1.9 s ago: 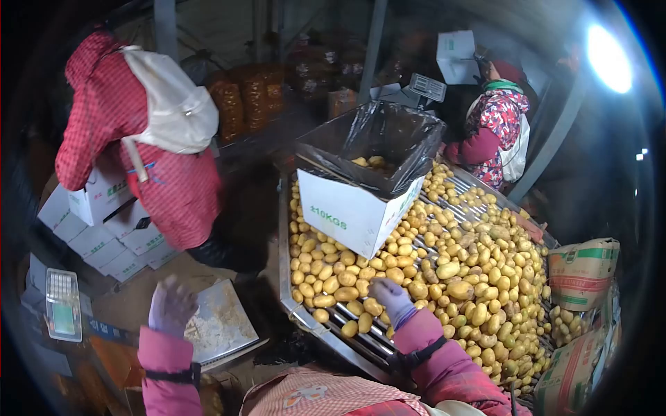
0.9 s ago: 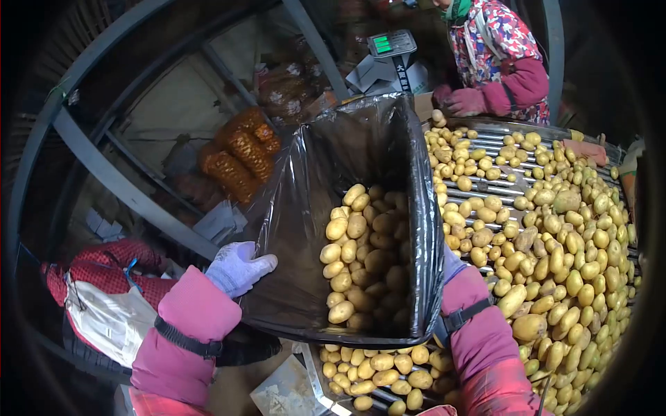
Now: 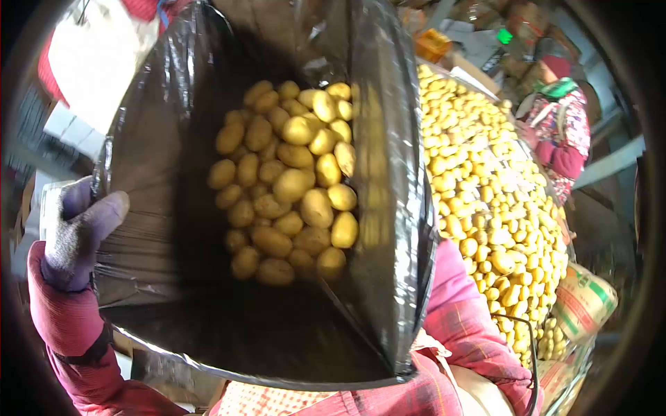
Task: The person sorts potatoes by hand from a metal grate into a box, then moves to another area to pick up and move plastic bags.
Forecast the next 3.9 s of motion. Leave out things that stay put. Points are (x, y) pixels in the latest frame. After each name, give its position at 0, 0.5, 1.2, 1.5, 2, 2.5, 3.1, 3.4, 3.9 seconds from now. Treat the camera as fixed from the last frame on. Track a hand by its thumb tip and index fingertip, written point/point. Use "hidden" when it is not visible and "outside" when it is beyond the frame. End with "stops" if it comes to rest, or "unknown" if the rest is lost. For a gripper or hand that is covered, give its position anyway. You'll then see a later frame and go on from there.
white cardboard box with black liner: (271, 198) (191, 229) (211, 219) (213, 219) (217, 214) (221, 213) (216, 195) stops
left hand: (114, 214)/(113, 200) (128, 261)/(131, 260) (177, 262)/(177, 259) (180, 260)/(180, 258) (189, 271)/(187, 271) (196, 277)/(193, 273) (232, 196)/(233, 184) (376, 245)/(380, 237) (392, 238)/(403, 207)
right hand: (418, 179)/(398, 176) (240, 200)/(228, 207) (259, 217)/(253, 222) (273, 248)/(269, 251) (386, 210)/(383, 204) (343, 250)/(356, 219) (377, 228)/(382, 212) (443, 239)/(457, 224) (441, 235)/(454, 223)

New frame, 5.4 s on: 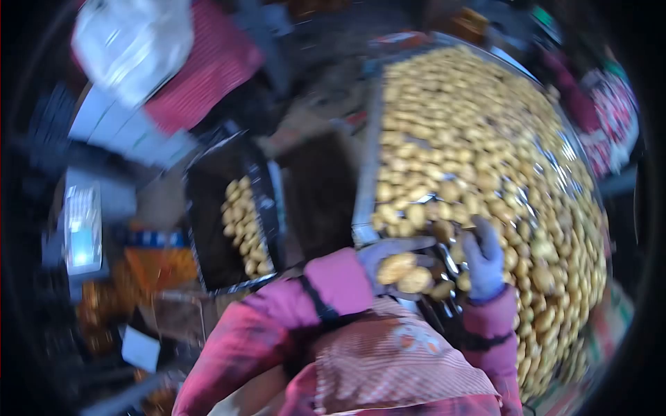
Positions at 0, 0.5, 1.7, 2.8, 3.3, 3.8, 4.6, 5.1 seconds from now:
handful of yellow potatoes: (404, 274) (234, 233) hidden hidden hidden hidden hidden hidden
handful of yellow potatoes: hidden hidden hidden hidden (462, 229) (466, 245) (360, 231) (220, 262)
left hand: (409, 258)/(422, 255) (231, 222)/(235, 212) (407, 168)/(436, 188) (439, 215)/(435, 207) (461, 222)/(459, 194) (468, 216)/(469, 226) (329, 196)/(374, 202) (202, 246)/(211, 234)
right hand: (458, 242)/(462, 223) (445, 254)/(444, 240) (460, 210)/(465, 187) (456, 255)/(470, 233) (472, 236)/(471, 227) (494, 236)/(473, 217) (410, 261)/(409, 220) (513, 249)/(496, 239)

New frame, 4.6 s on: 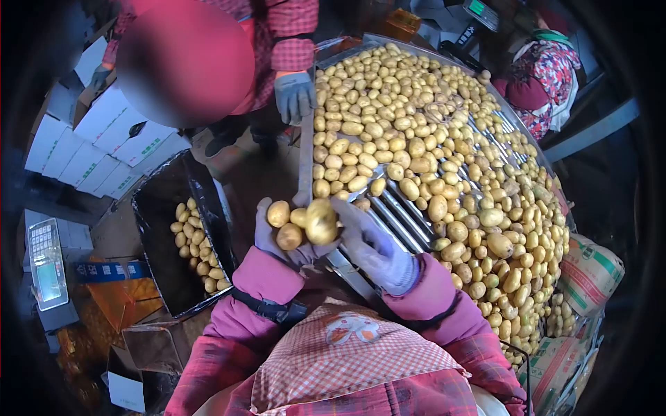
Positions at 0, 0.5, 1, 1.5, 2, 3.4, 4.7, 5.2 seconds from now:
handful of yellow potatoes: (302, 224) (179, 281) hidden hidden hidden hidden hidden hidden
oval yellow potato: hidden hidden hidden hidden hidden (381, 214) (296, 246) (346, 257)
oval yellow potato: hidden hidden hidden hidden hidden (393, 185) hidden (373, 219)
left hand: (268, 196)/(310, 194) (160, 267)/(166, 256) (183, 208)/(199, 204) (370, 199)/(380, 206) (366, 194)/(382, 203) (364, 172)/(391, 192) (293, 213)/(310, 209) (347, 232)/(364, 216)
right hand: (352, 242)/(345, 205) (457, 219)/(440, 214) (456, 214)/(454, 205) (433, 219)/(428, 202) (401, 222)/(402, 202) (426, 165)/(411, 155) (417, 207)/(426, 192) (419, 182)/(410, 186)

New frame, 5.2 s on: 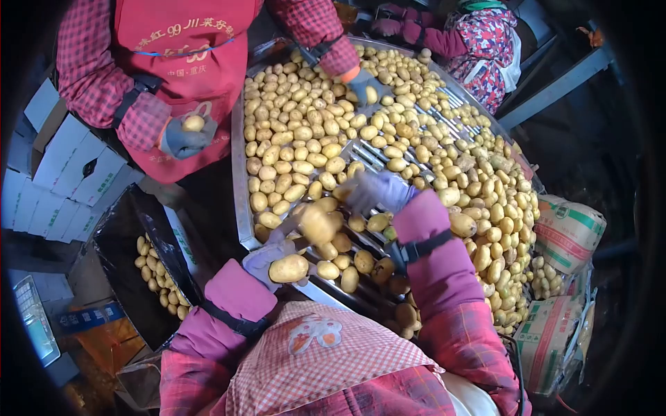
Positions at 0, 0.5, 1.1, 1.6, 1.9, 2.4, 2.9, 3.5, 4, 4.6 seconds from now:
oval yellow potato: (288, 269) (285, 268) (245, 284) (162, 327) (145, 371) (155, 370) (123, 381) hidden hidden hidden
oval yellow potato: (315, 224) (290, 239) (250, 253) (148, 314) hidden hidden hidden hidden hidden hidden
left hand: (282, 246)/(302, 224) (283, 243)/(298, 225) (231, 258)/(257, 248) (142, 316)/(147, 308) (132, 368)/(136, 361) (139, 369)/(144, 359) (121, 370)/(123, 376) (174, 244)/(187, 234) (332, 288)/(340, 271) (346, 220)/(342, 200)
right hand: (357, 177)/(350, 182) (362, 192)/(368, 173) (272, 266)/(267, 235) (276, 281)/(266, 251) (284, 279)/(271, 249) (284, 279)/(274, 247) (275, 281)/(266, 253) (315, 278)/(317, 248) (390, 212)/(397, 188) (393, 195)/(401, 177)

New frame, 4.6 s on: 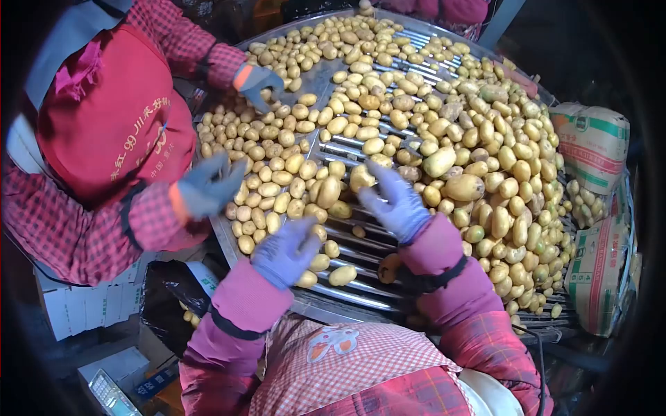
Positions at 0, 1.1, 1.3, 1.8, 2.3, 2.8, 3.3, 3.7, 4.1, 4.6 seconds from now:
small yellow potato: hidden (321, 184) (224, 263) hidden hidden hidden hidden hidden hidden hidden
pair of small potatoes: hidden hidden hidden hidden hidden (336, 214) (233, 362) outside hidden hidden
large pale potato: (363, 179) (366, 183) (366, 183) (366, 183) (366, 183) (366, 183) (366, 183) (366, 183) (368, 185) (343, 195)
left hand: (320, 243)/(314, 219) (340, 192)/(325, 183) (222, 260)/(226, 253) (214, 290)/(208, 278) (351, 216)/(347, 174) (343, 221)/(332, 185) (214, 357)/(226, 342) outside (194, 358)/(203, 347) (275, 242)/(298, 233)
right hand: (362, 196)/(369, 169) (376, 219)/(374, 206) (374, 220)/(374, 206) (373, 220)/(372, 204) (373, 220)/(370, 206) (373, 218)/(372, 206) (384, 202)/(379, 197) (381, 204)/(378, 197) (366, 178)/(377, 158) (372, 167)/(331, 182)

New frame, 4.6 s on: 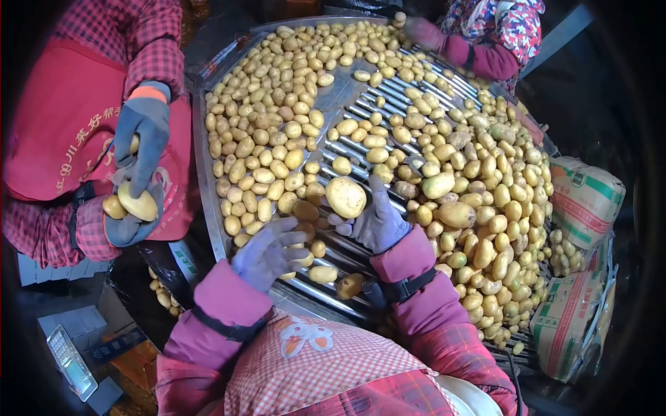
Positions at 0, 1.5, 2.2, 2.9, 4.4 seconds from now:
large pale potato: (346, 197) (291, 259) (288, 260) (286, 264) (284, 252)
oval yellow potato: hidden hidden (352, 204) (346, 199) (291, 216)
left hand: (268, 229)/(291, 224) (287, 232)/(303, 238) (281, 226)/(304, 234) (280, 226)/(309, 235) (265, 212)/(304, 219)
right hand: (379, 176)/(336, 181) (452, 218)/(465, 199) (359, 305)/(355, 268) (346, 214)/(352, 184) (313, 220)/(309, 188)

